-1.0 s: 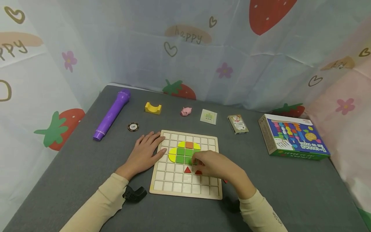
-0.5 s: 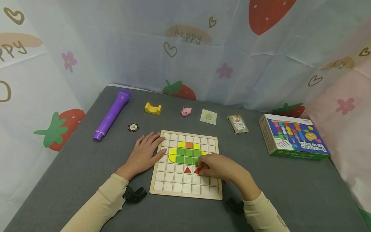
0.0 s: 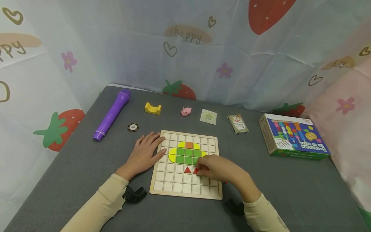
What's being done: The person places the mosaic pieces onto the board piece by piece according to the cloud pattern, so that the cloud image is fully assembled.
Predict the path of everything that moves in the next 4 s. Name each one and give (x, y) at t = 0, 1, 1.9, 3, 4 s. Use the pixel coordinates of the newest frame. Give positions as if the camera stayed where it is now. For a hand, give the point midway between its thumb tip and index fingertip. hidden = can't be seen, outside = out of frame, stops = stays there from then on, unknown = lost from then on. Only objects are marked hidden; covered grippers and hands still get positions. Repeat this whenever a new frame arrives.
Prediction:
right hand: (195, 169) (215, 169) (217, 167) (186, 163) unknown

